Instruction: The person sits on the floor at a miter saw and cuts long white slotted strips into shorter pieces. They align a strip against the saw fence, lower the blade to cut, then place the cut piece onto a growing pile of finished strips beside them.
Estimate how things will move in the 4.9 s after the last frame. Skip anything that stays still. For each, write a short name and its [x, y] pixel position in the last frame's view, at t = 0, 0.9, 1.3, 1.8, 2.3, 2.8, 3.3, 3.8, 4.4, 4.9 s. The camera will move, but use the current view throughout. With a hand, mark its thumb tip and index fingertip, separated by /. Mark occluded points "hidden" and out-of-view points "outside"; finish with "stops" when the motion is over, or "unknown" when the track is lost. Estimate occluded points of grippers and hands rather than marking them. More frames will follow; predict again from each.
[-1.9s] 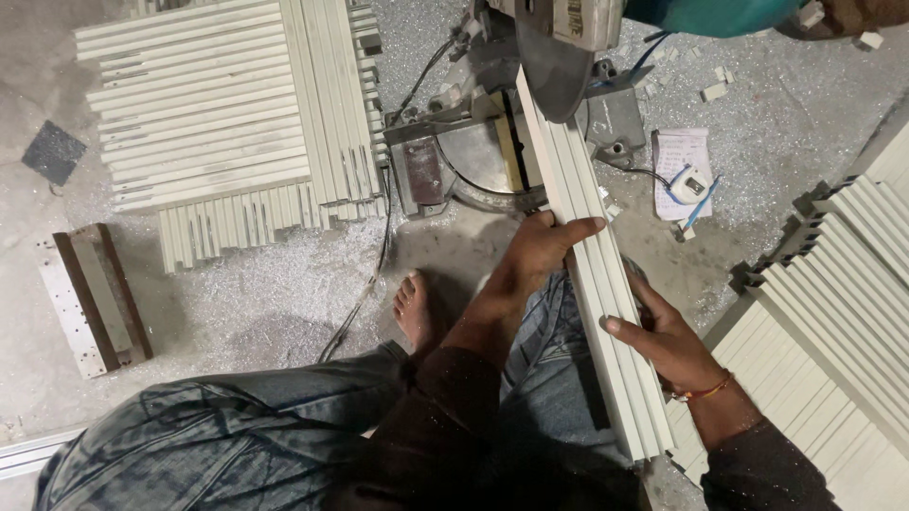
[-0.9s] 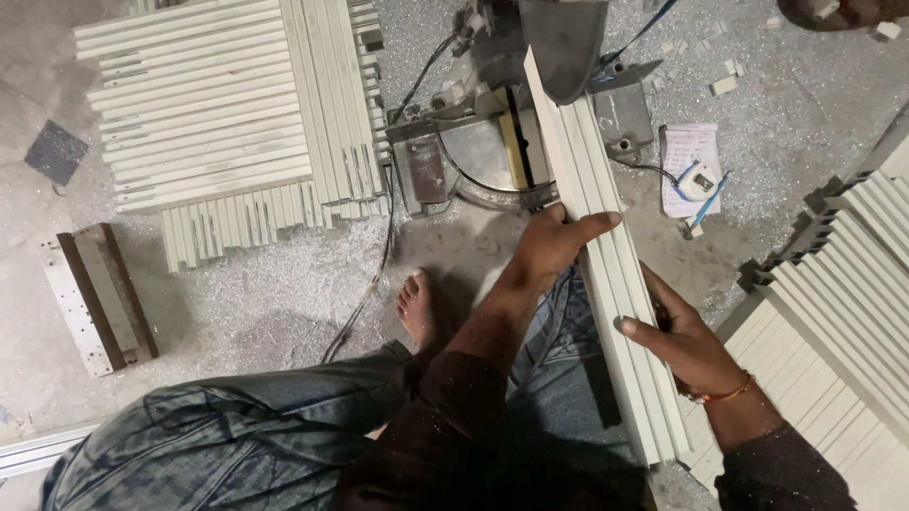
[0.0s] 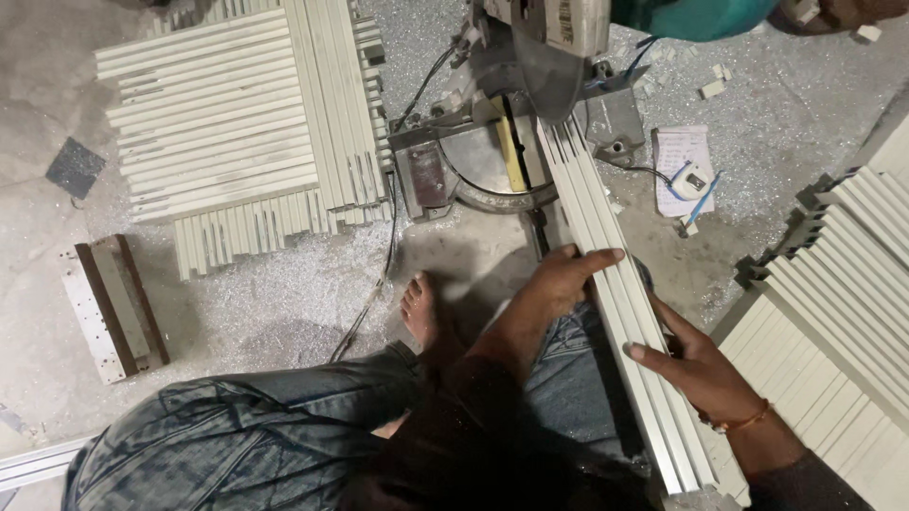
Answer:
bundle of white slotted strips: [622, 305] [874, 358] [721, 389] [636, 376] [597, 320] [586, 310] [587, 307] [582, 298] [581, 287] [578, 265]
left hand: [616, 254]/[612, 253] [874, 414]/[855, 351] [708, 384]/[719, 377] [627, 396]/[674, 326] [580, 259]/[579, 259] [569, 244]/[570, 247] [574, 246]/[573, 250] [580, 253]/[576, 251] [578, 239]/[575, 237] [573, 212]/[575, 212]
right hand: [633, 347]/[641, 295] [764, 400]/[823, 369] [694, 470]/[701, 437] [691, 464]/[698, 404] [610, 369]/[616, 318] [604, 361]/[608, 314] [600, 366]/[609, 314] [594, 358]/[604, 306] [593, 345]/[599, 293] [588, 320]/[595, 267]

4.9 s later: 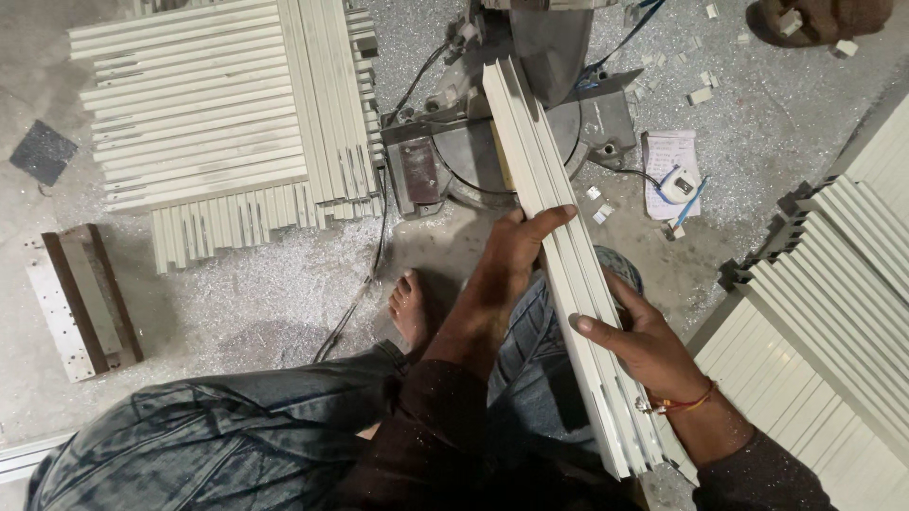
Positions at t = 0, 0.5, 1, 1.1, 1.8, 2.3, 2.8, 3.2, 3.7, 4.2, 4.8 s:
bundle of white slotted strips: [570, 265] [565, 270] [572, 281] [572, 284] [576, 273] [573, 262] [572, 284] [573, 287] [574, 273] [573, 258] [573, 277]
left hand: [566, 212]/[567, 212] [561, 216]/[561, 215] [569, 227]/[566, 229] [570, 230]/[567, 232] [574, 227]/[572, 226] [573, 210]/[570, 213] [572, 233]/[568, 233] [573, 243]/[568, 242] [576, 231]/[571, 228] [572, 201]/[570, 201] [571, 224]/[567, 227]
right hand: [579, 321]/[586, 268] [577, 323]/[582, 271] [581, 332]/[587, 280] [580, 336]/[587, 283] [585, 335]/[595, 282] [585, 322]/[593, 266] [584, 329]/[585, 286] [585, 340]/[590, 298] [588, 329]/[592, 286] [587, 302]/[592, 258] [584, 314]/[585, 275]

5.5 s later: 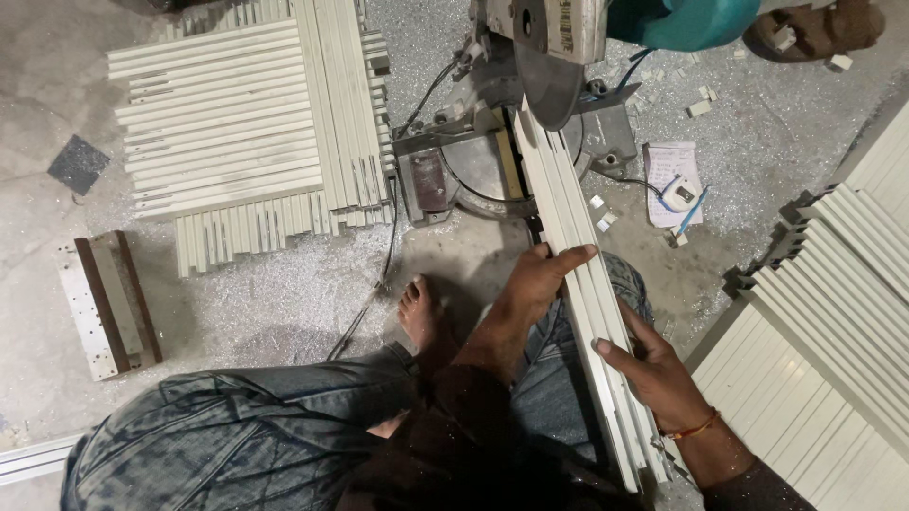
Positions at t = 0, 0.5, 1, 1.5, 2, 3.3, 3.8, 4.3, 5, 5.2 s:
bundle of white slotted strips: [588, 298] [593, 299] [591, 282] [589, 269] [587, 285] [602, 307] [601, 300] [597, 284] [594, 265] [593, 265]
left hand: [589, 250]/[581, 251] [594, 256]/[587, 257] [591, 232]/[586, 236] [589, 223]/[586, 224] [585, 235]/[582, 238] [603, 257]/[592, 262] [600, 254]/[591, 258] [594, 227]/[590, 232] [590, 205]/[586, 214] [591, 204]/[588, 214]
right hand: [600, 342]/[612, 301] [607, 351]/[613, 307] [605, 328]/[610, 288] [604, 319]/[608, 277] [602, 329]/[609, 291] [616, 367]/[628, 319] [611, 364]/[625, 317] [606, 338]/[616, 291] [604, 318]/[615, 268] [605, 319]/[615, 268]

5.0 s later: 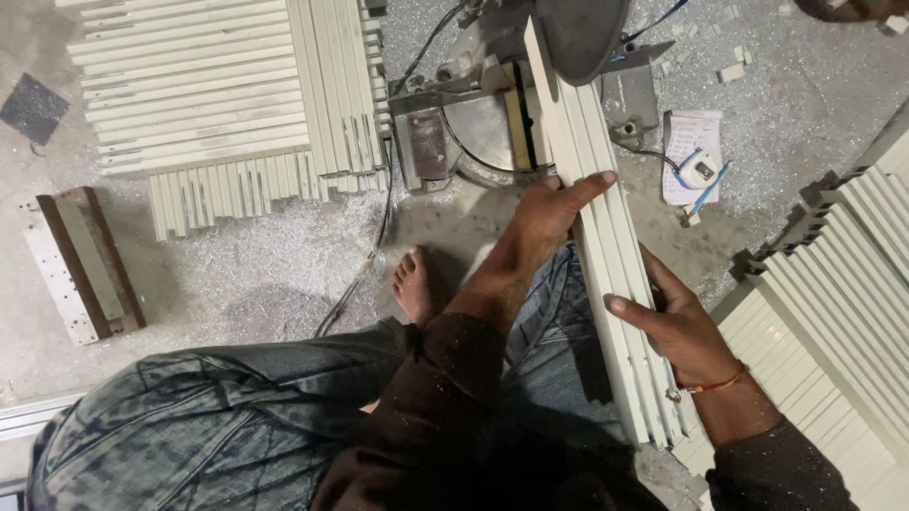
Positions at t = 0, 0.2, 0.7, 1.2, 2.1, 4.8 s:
bundle of white slotted strips: [604, 244] [603, 243] [611, 258] [614, 276] [610, 245] [803, 375]
left hand: [606, 179]/[598, 186] [607, 177]/[600, 186] [608, 194]/[602, 199] [619, 213]/[604, 223] [621, 192]/[609, 201] unknown
right hand: [611, 302]/[626, 247] [612, 304]/[625, 247] [613, 316]/[626, 262] [619, 335]/[632, 279] [621, 318]/[634, 259] [782, 397]/[838, 362]

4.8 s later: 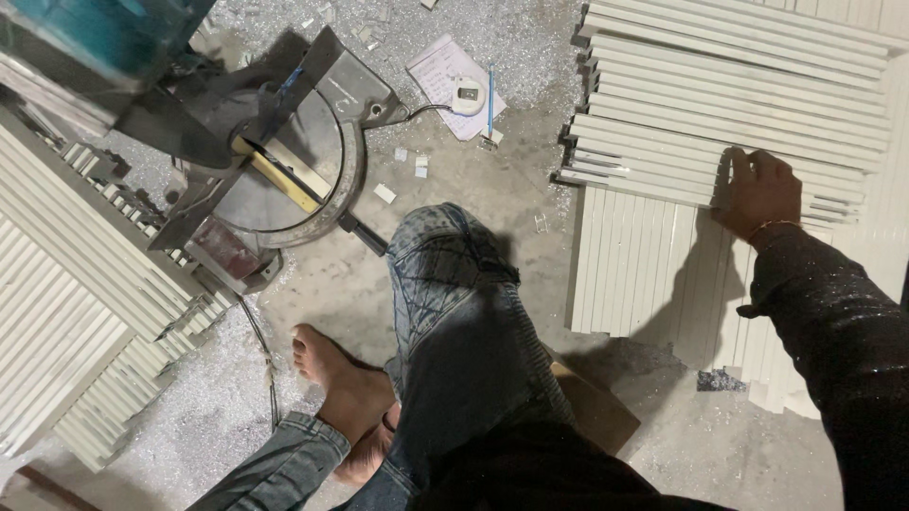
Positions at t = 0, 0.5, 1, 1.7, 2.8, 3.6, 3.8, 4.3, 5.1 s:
bundle of white slotted strips: [710, 185] [675, 208] [644, 228] [412, 371] outside [48, 265] [52, 267] [33, 280] [52, 271]

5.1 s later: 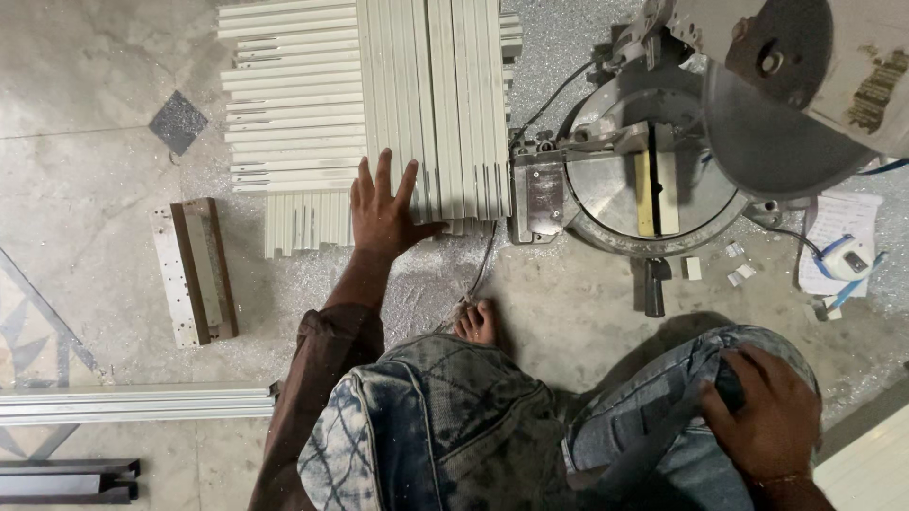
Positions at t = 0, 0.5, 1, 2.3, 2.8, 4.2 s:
bundle of white slotted strips: [396, 92] [395, 91] [396, 63] stops
left hand: [442, 233]/[413, 160] [412, 233]/[410, 163] [426, 262]/[390, 190] [468, 298]/[456, 314] [493, 306]/[470, 298] [648, 343]/[633, 294]
right hand: [703, 383]/[728, 356] [703, 383]/[727, 354] [740, 411]/[769, 375] outside outside [673, 490]/[708, 433]

